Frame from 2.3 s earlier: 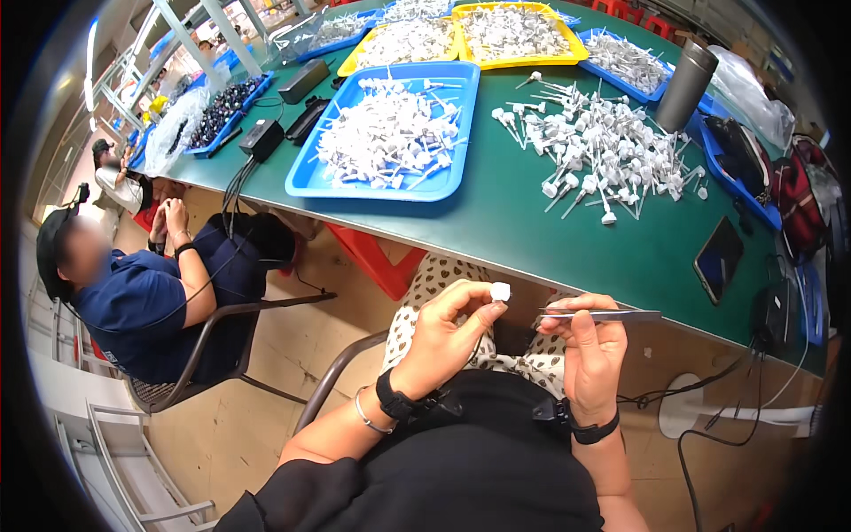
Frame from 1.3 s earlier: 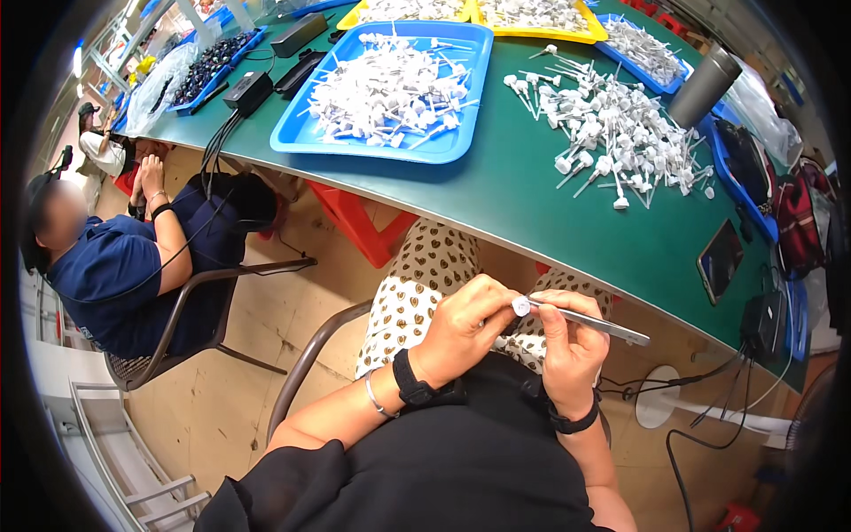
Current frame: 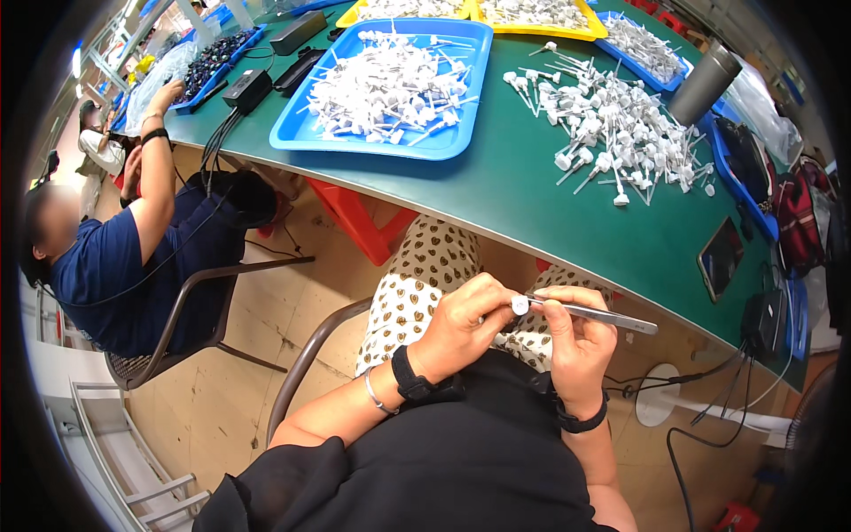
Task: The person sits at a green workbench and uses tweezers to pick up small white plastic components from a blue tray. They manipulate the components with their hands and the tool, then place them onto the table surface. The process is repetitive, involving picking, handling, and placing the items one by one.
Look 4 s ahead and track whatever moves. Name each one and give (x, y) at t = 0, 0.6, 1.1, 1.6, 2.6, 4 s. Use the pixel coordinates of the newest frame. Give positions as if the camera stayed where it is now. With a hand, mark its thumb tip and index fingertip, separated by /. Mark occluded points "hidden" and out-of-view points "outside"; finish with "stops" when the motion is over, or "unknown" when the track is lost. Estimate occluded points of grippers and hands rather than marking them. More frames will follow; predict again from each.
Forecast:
metal tweezers: (596, 315) (592, 310) (590, 315) (597, 317) (592, 316) (577, 331)
right hand: (543, 303)/(549, 294) (542, 299)/(544, 294) (541, 301)/(542, 298) (549, 302)/(553, 296) (540, 303)/(544, 297) (526, 310)/(531, 308)

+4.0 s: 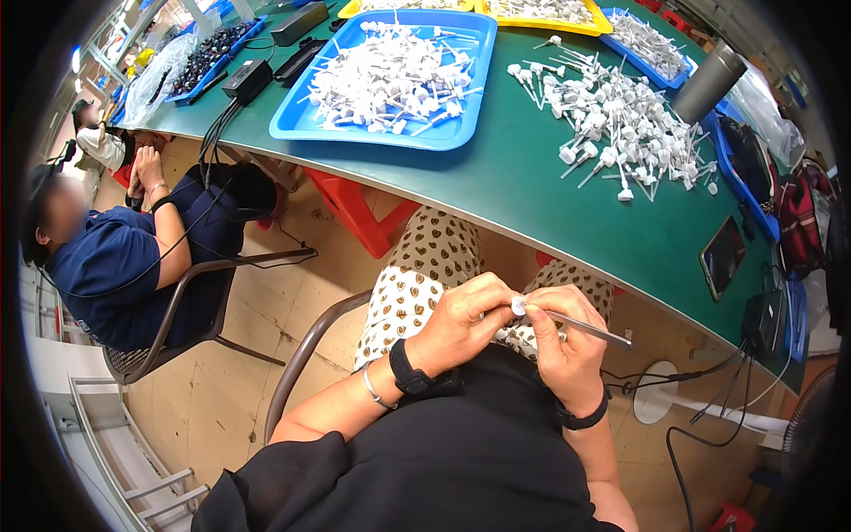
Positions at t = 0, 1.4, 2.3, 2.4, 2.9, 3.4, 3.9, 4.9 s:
metal tweezers: (580, 326) (594, 307) (607, 301) (607, 299) (609, 299) (618, 297) (617, 298) (629, 306)
white plastic component with stem: (519, 306) (508, 296) (497, 235) (499, 243) (465, 171) hidden hidden hidden
white plastic component with stem: hidden hidden hidden hidden hidden hidden (561, 116) (533, 268)
left hand: (514, 310)/(519, 300) (508, 302)/(516, 298) (506, 267)/(504, 218) (507, 272)/(508, 230) (467, 188)/(467, 147) (538, 112)/(530, 97) (547, 137)/(543, 119) (532, 278)/(540, 268)
right hand: (528, 304)/(534, 302) (545, 300)/(549, 288) (567, 292)/(569, 282) (566, 293)/(569, 282) (571, 293)/(571, 280) (577, 288)/(578, 279) (572, 287)/(574, 279) (595, 296)/(595, 280)

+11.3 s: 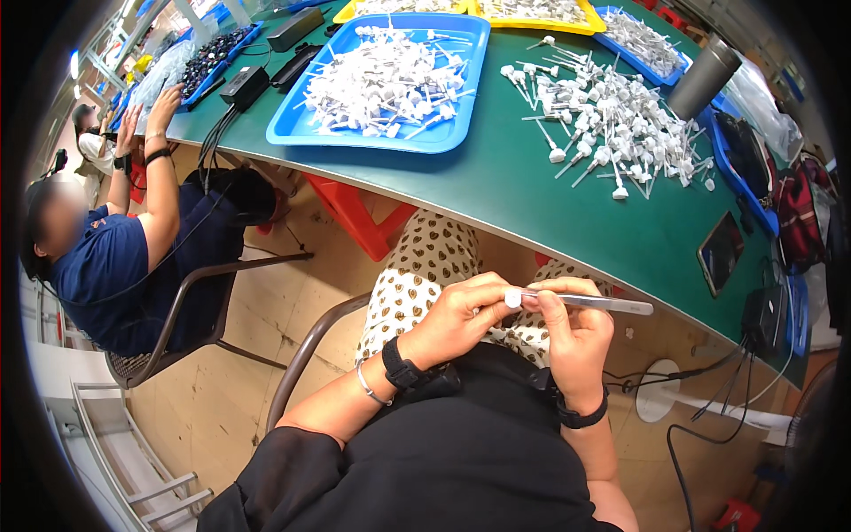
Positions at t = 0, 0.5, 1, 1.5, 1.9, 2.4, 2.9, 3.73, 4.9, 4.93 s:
metal tweezers: (589, 301) (583, 307) (582, 305) (583, 309) (579, 314) (585, 305) (579, 307) (594, 310) (626, 296) (628, 297)
left hand: (514, 304)/(525, 297) (514, 306)/(525, 298) (514, 307)/(524, 297) (515, 310)/(525, 298) (517, 312)/(526, 302) (509, 305)/(524, 297) (508, 304)/(524, 293) (509, 296)/(524, 282) (545, 135)/(551, 131) (546, 131)/(552, 127)
right hand: (542, 291)/(541, 287) (533, 297)/(535, 291) (532, 296)/(534, 292) (530, 299)/(533, 295) (526, 300)/(529, 299) (537, 298)/(539, 287) (532, 301)/(533, 288) (555, 299)/(560, 283) (598, 284)/(594, 272) (599, 285)/(595, 274)

